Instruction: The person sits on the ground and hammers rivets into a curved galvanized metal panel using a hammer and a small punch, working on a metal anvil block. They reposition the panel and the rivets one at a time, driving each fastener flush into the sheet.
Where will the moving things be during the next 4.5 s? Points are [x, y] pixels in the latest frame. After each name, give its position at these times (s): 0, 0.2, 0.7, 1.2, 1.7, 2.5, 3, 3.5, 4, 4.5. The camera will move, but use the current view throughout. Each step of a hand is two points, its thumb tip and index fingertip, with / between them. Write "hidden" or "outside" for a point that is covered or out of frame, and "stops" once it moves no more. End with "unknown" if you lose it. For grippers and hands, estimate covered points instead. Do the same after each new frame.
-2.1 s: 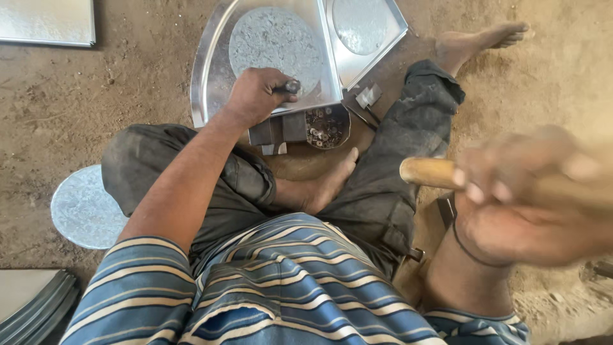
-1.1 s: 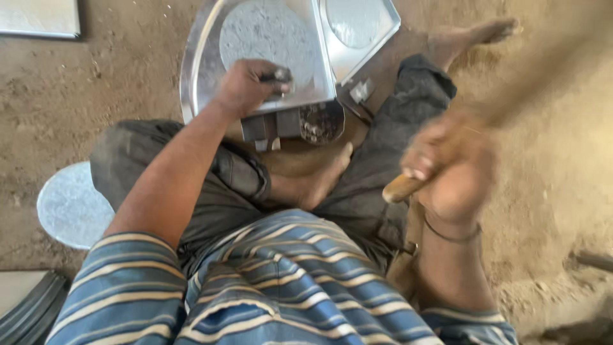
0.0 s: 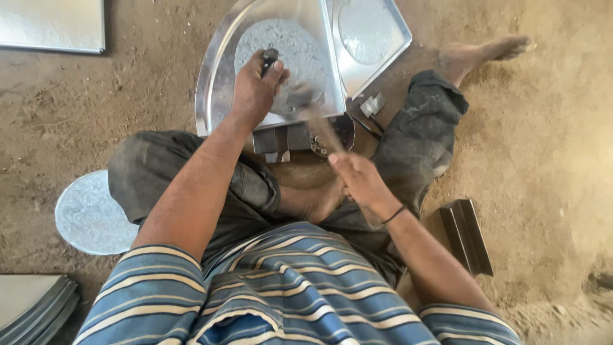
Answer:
wooden-handled hammer: [328, 142] [345, 125] [327, 145] [362, 169] [341, 189] [351, 108] [333, 149] [334, 189] [335, 197] [335, 197]
small dark steel punch: [268, 61] [268, 63] [267, 60] [282, 81] [286, 90] [282, 70] [282, 68] [286, 96] [283, 101] [283, 102]
quarter-circle galvanized panel with round disc: [274, 62] [274, 62] [274, 62] [278, 63] [285, 67] [271, 68] [277, 65] [283, 73] [286, 79] [286, 79]
left hand: [281, 63]/[281, 59] [282, 60]/[281, 59] [281, 61]/[281, 56] [296, 88]/[281, 73] [294, 100]/[279, 87] [267, 76]/[270, 70] [270, 74]/[271, 69] [299, 114]/[281, 97] [299, 106]/[277, 97] [299, 105]/[278, 95]
right hand: [344, 156]/[341, 169] [340, 158]/[340, 167] [334, 162]/[332, 176] [350, 193]/[353, 204] [337, 222]/[342, 217] [347, 157]/[349, 163] [332, 173]/[333, 181] [337, 222]/[341, 217] [342, 152]/[342, 153] [332, 127]/[330, 128]

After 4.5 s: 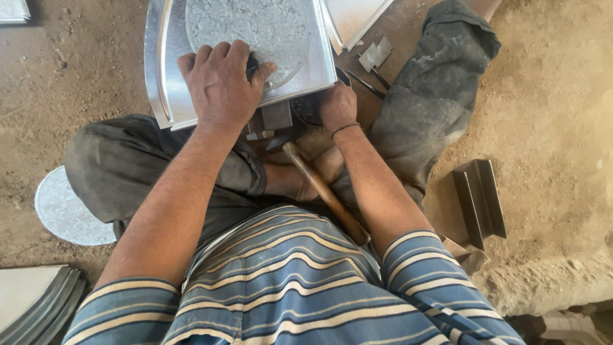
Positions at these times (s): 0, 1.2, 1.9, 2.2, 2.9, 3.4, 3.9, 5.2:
wooden-handled hammer: [318, 184] [318, 184] [318, 184] [318, 184] [318, 184] [318, 184] [318, 184] [306, 175]
small dark steel punch: [252, 65] hidden [199, 98] [177, 41] [194, 68] [212, 93] [220, 98] [231, 112]
quarter-circle galvanized panel with round disc: [241, 40] [230, 61] [239, 38] [252, 27] [242, 34] [228, 4] [228, 5] [244, 41]
left hand: [272, 68]/[244, 57] [276, 144]/[275, 128] [209, 92]/[197, 88] [188, 43]/[178, 42] [245, 132]/[227, 104] [223, 113]/[223, 78] [232, 118]/[229, 84] [242, 107]/[242, 95]
right hand: [322, 85]/[319, 87] [330, 101]/[336, 100] [287, 159]/[286, 147] [294, 163]/[293, 160] [306, 165]/[302, 160] [282, 97]/[281, 90] [292, 83]/[286, 77] [305, 177]/[316, 164]

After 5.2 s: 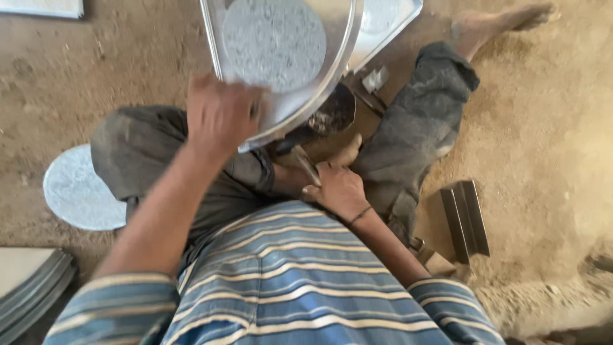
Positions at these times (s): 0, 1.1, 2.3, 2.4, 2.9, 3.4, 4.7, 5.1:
wooden-handled hammer: [313, 174] [314, 113] [350, 186] [352, 187] outside [455, 152] [337, 169] outside
small dark steel punch: [255, 109] [268, 68] [273, 54] [279, 49] [286, 71] [284, 63] hidden hidden
left hand: [264, 106]/[266, 96] [275, 90]/[282, 59] [280, 50]/[285, 45] [289, 61]/[289, 51] [294, 84]/[292, 69] [293, 79]/[292, 61] [266, 77]/[231, 71] [265, 74]/[228, 68]
right hand: [310, 181]/[320, 170] [331, 147]/[330, 149] [345, 184]/[348, 188] [346, 185]/[349, 187] outside [447, 153]/[435, 156] [333, 180]/[338, 183] [494, 200]/[442, 182]

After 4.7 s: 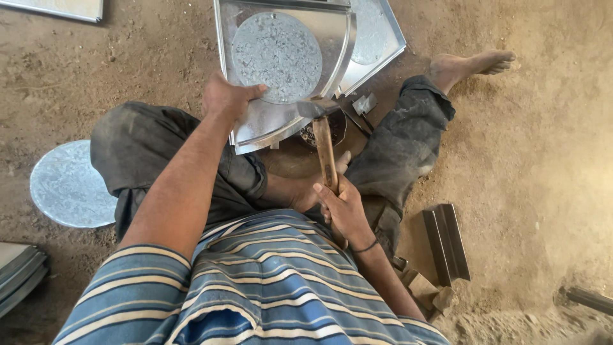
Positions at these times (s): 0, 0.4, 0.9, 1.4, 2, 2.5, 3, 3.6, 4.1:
wooden-handled hammer: [326, 155] [529, 170] [504, 131] [406, 102] [496, 175] [463, 153] [364, 136] [327, 127] [390, 103]
right hand: [320, 186]/[324, 190] [452, 179]/[412, 170] [441, 154]/[401, 161] [382, 148]/[363, 155] [427, 178]/[394, 168] [389, 160]/[367, 159] [346, 157]/[343, 156] [327, 157]/[325, 169] [369, 144]/[350, 159]

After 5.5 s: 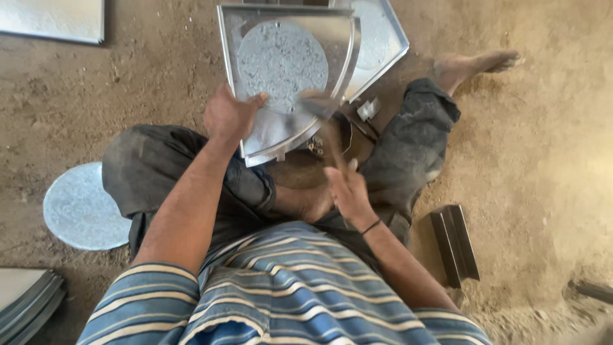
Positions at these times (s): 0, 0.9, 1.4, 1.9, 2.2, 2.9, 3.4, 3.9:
wooden-handled hammer: [333, 146] [548, 162] [335, 134] [322, 151] [324, 147] [320, 149] [494, 181] [419, 124]
small dark steel punch: hidden hidden hidden [271, 81] [281, 89] [287, 91] [291, 92] [295, 91]
quarter-circle galvanized panel with round disc: [284, 72] [282, 40] [281, 63] stops
left hand: [265, 99]/[236, 96] [266, 62]/[232, 56] [248, 75]/[215, 64] [281, 87]/[284, 57] [290, 100]/[286, 78] [295, 102]/[291, 88] [293, 102]/[292, 94] [309, 98]/[294, 91]
right hand: [341, 166]/[338, 177] [492, 162]/[489, 163] [324, 158]/[330, 165] [317, 165]/[322, 171] [321, 163]/[328, 168] [323, 171]/[320, 181] [413, 184]/[393, 186] [399, 169]/[385, 177]

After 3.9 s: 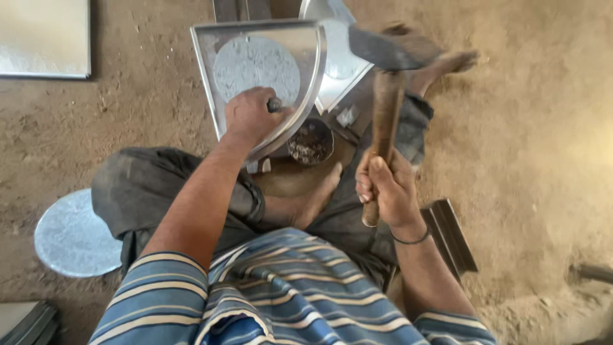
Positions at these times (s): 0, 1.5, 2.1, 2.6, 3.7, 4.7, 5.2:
wooden-handled hammer: [386, 120] [356, 118] [303, 135] [343, 124] [306, 199] [310, 130] [299, 139]
small dark steel punch: [274, 105] [243, 98] hidden hidden hidden hidden hidden
left hand: [288, 110]/[273, 106] [244, 112]/[240, 95] [242, 106]/[239, 94] [243, 111]/[239, 99] [269, 112]/[252, 95] [247, 77]/[254, 65] [248, 74]/[255, 65]
right hand: [373, 163]/[362, 173] [343, 145]/[333, 146] [306, 162]/[311, 166] [331, 151]/[325, 165] [319, 219]/[325, 214] [317, 144]/[322, 157] [306, 161]/[318, 162]

